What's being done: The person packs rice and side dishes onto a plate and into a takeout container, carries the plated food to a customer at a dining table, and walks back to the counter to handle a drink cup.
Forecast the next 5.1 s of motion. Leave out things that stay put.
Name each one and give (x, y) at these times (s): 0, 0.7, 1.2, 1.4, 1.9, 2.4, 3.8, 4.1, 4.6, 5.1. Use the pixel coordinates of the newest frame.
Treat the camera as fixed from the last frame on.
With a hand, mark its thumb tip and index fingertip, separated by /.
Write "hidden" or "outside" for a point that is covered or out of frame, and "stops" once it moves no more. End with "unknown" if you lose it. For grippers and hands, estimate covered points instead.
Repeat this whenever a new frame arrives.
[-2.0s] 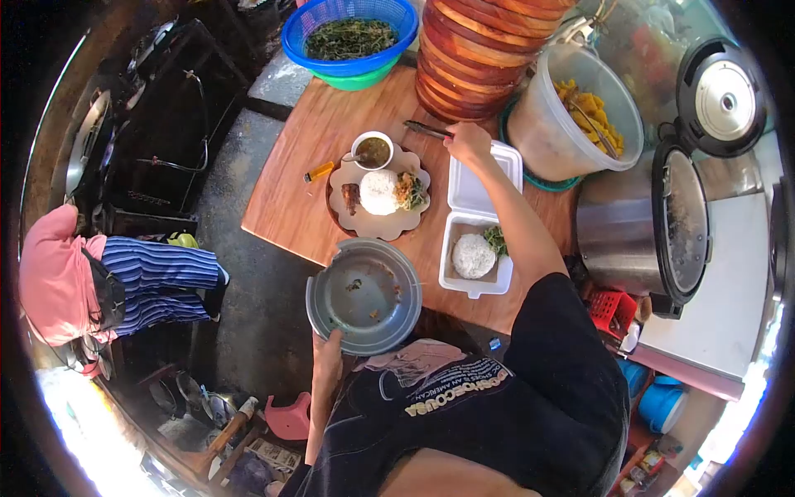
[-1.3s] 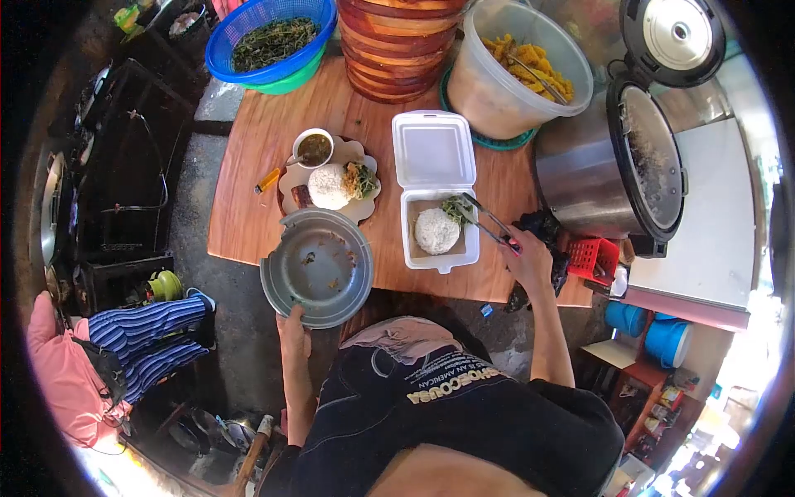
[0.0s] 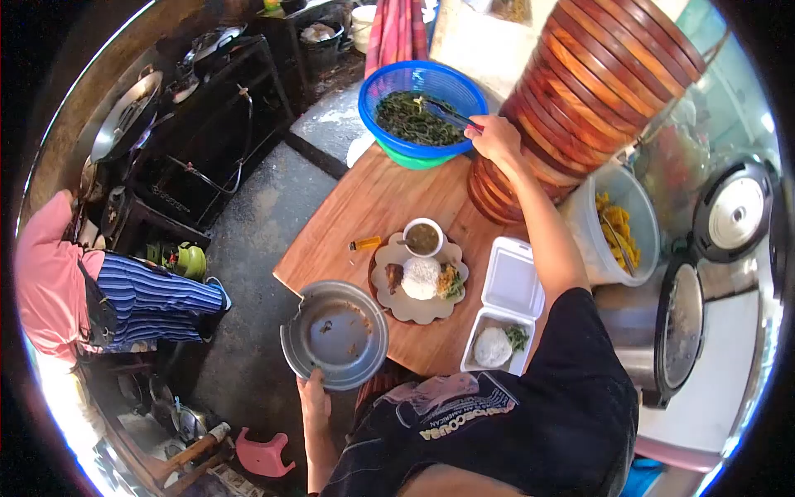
gray plastic bowl with broken rim: (334, 334) (417, 352) (417, 371) (383, 390) (245, 460) outside hidden hidden hidden hidden
metal tongs with red handle: (451, 114) (540, 366) (543, 371) (552, 367) (313, 388) (129, 438) hidden hidden hidden hidden
left hand: (320, 373)/(315, 357) (384, 374)/(383, 358) (388, 398)/(385, 379) (362, 422)/(357, 404) (255, 483)/(254, 475) outside unknown
right hand: (470, 130)/(472, 122) (544, 387)/(554, 373) (551, 397)/(563, 383) (562, 385)/(565, 375) (344, 408)/(343, 393) (135, 439)/(132, 430) unknown

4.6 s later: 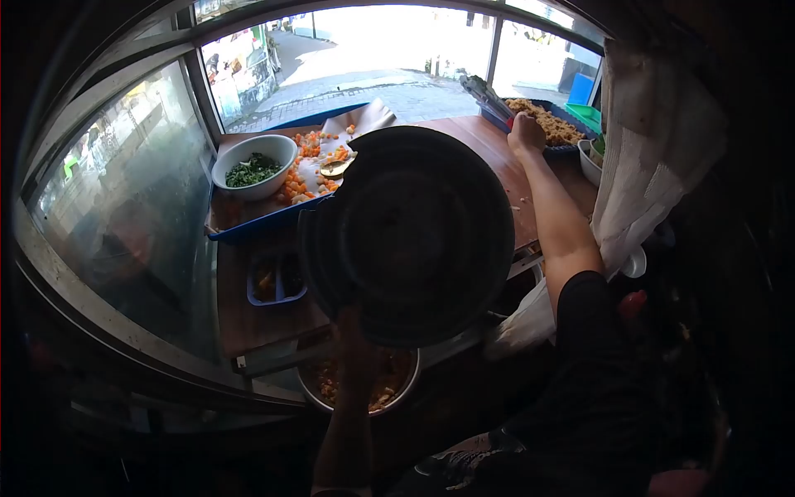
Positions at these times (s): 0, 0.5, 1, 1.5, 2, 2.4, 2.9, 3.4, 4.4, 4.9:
gray plastic bowl with broken rim: (407, 235) (386, 225) (372, 166) (398, 118) (420, 106) (444, 107) (438, 119) outside hidden hidden
metal tongs with red handle: (491, 102) (415, 104) (503, 107) (479, 118) (509, 107) (482, 99) (521, 97) (367, 483) hidden hidden
left hand: (374, 323)/(355, 301) (353, 301)/(352, 286) (320, 206)/(334, 196) (370, 124)/(346, 136) (402, 104)/(371, 111) (420, 100)/(399, 108) (398, 126)/(379, 129) outside unknown
right hand: (520, 125)/(521, 124) (436, 135)/(449, 135) (511, 112)/(522, 123) (495, 128)/(505, 118) (521, 119)/(527, 121) (507, 119)/(512, 115) (530, 115)/(539, 111) outside/(416, 485) unknown

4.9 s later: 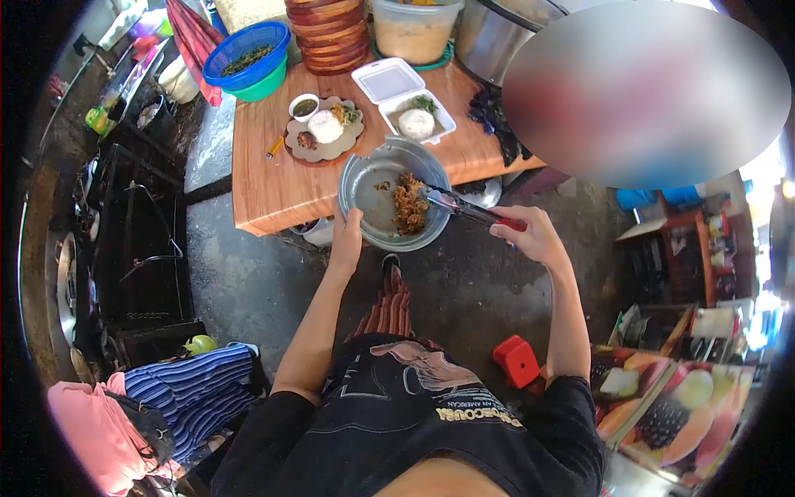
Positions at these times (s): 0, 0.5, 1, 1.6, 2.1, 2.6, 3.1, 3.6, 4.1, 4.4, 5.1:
gray plastic bowl with broken rim: (395, 194) (376, 131) (376, 130) (399, 107) (408, 99) (389, 106) (371, 115) (384, 110) (391, 104) (392, 104) (367, 101)
metal tongs with red handle: (475, 210) (458, 101) (447, 100) (433, 100) (436, 100) (451, 102) (451, 99) (461, 106) (457, 103) (453, 92) (427, 80)
left hand: (356, 212)/(354, 197) (352, 149)/(355, 149) (360, 151)/(348, 151) (387, 129)/(369, 123) (393, 117)/(375, 110) (374, 125)/(357, 124) (357, 137)/(338, 140) (367, 129)/(350, 130) (375, 117)/(352, 124) (376, 120)/(357, 120) (349, 124)/(333, 128)
right hand: (497, 231)/(495, 213) (473, 104)/(470, 96) (467, 99)/(463, 91) (458, 88)/(450, 79) (460, 91)/(451, 81) (468, 97)/(463, 89) (468, 94)/(464, 88) (471, 97)/(466, 100) (470, 100)/(468, 97) (470, 88)/(467, 81) (441, 72)/(434, 59)

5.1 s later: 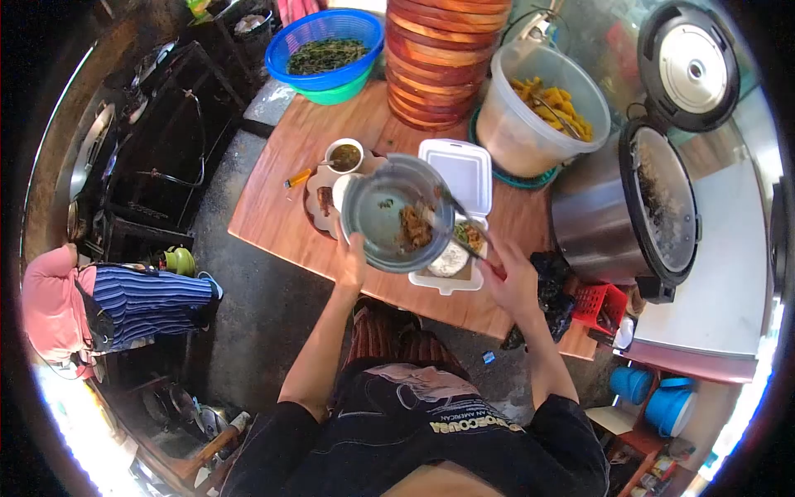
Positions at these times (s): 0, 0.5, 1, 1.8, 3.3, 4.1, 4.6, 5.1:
gray plastic bowl with broken rim: (397, 212) (261, 57) (313, 35) stops
metal tongs with red handle: (475, 240) (340, 60) (333, 59) stops
metal serving ladle: (555, 114) (555, 114) (555, 114) (539, 99) (569, 109) (363, 189) (349, 194) (354, 183)
left hand: (357, 235)/(346, 219) (228, 73)/(239, 72) (306, 52)/(309, 43) (235, 190)/(243, 190) (290, 222)/(298, 220) (319, 218)/(325, 217) (312, 201)/(316, 200) (306, 209)/(313, 206)
right hand: (487, 261)/(494, 235) (336, 63)/(352, 57) (471, 167)/(468, 156) (541, 103)/(535, 97) (581, 104)/(574, 104) (383, 201)/(377, 196) (359, 212)/(351, 203) (358, 208)/(351, 193)

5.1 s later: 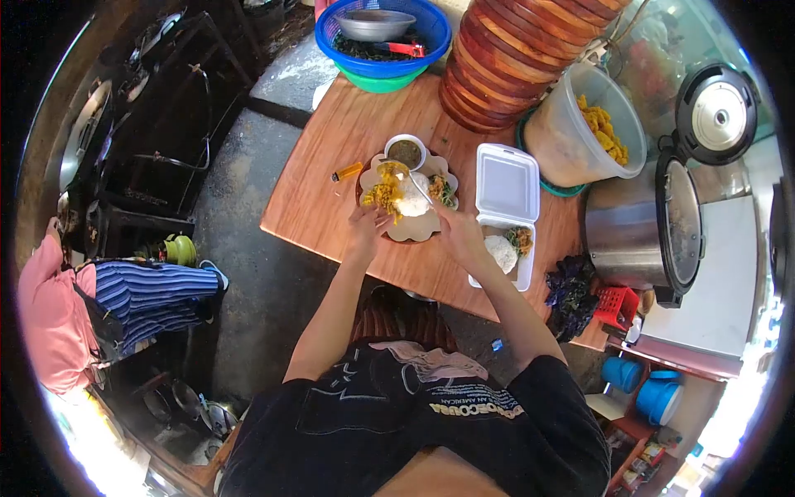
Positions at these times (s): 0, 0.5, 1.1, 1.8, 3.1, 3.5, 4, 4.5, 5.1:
small white soup cup: (405, 153) (405, 153) (405, 153) (405, 153) (399, 153) (406, 145) (425, 118) (406, 148) (410, 153)
metal serving ladle: (414, 183) (605, 151) (589, 126) (589, 126) hidden hidden hidden hidden hidden
clear plastic sheet: hidden hidden (639, 329) (638, 331) (291, 168) (308, 103) (415, 162) (404, 168) (404, 168)
left hand: (373, 210)/(377, 206) (358, 240)/(363, 236) (468, 283)/(469, 280) (497, 297)/(498, 294) (260, 169)/(260, 172) (328, 128)/(331, 114) (398, 172)/(410, 163) (364, 212)/(355, 203) (367, 214)/(358, 203)
right hand: (444, 216)/(436, 200) (630, 182)/(619, 177) (648, 334)/(651, 332) (661, 343)/(659, 341) (396, 168)/(408, 132) (403, 162)/(415, 127) (419, 136)/(434, 99) (400, 162)/(412, 127) (442, 151)/(457, 141)

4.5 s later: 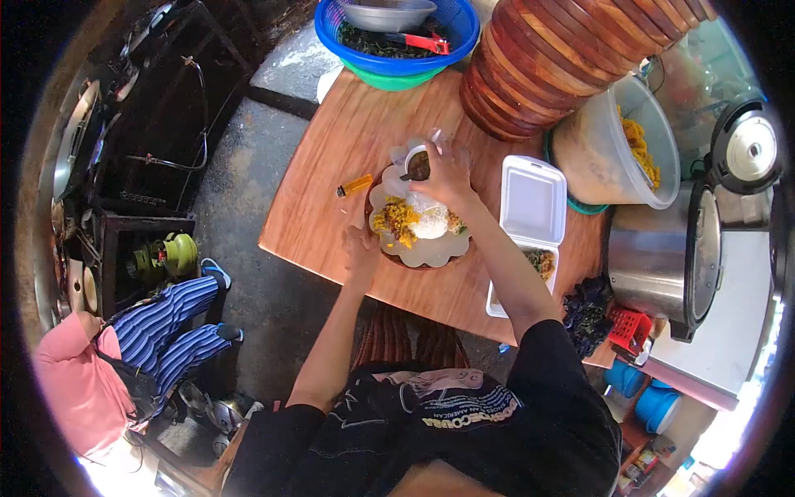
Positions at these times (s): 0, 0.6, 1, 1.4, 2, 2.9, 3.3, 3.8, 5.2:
paper-lined wooden plate with rice: (420, 216) (420, 216) (422, 219) (419, 234) (418, 307) (489, 409) (561, 416) (628, 413) (686, 306)
small white soup cup: (421, 165) (426, 171) (426, 171) (425, 189) (422, 272) (516, 394) (591, 406) (647, 408) (695, 297)
clear plastic sheet: (406, 183) (406, 183) (406, 183) (423, 214) (418, 298) (501, 411) (580, 416) (641, 413) (693, 300)
left hand: (374, 241)/(363, 232) (377, 241)/(366, 228) (381, 247)/(368, 226) (381, 263)/(367, 237) (389, 340)/(393, 323) (456, 432)/(468, 417) (546, 428)/(552, 417) (629, 414)/(626, 413) (688, 304)/(687, 305)
right hand: (415, 187)/(428, 143) (467, 180)/(484, 166) (454, 262)/(450, 278) (451, 276)/(449, 289) (447, 346)/(443, 354) (497, 445)/(489, 447) (552, 448)/(542, 449) (619, 437)/(612, 438) (686, 338)/(683, 339)

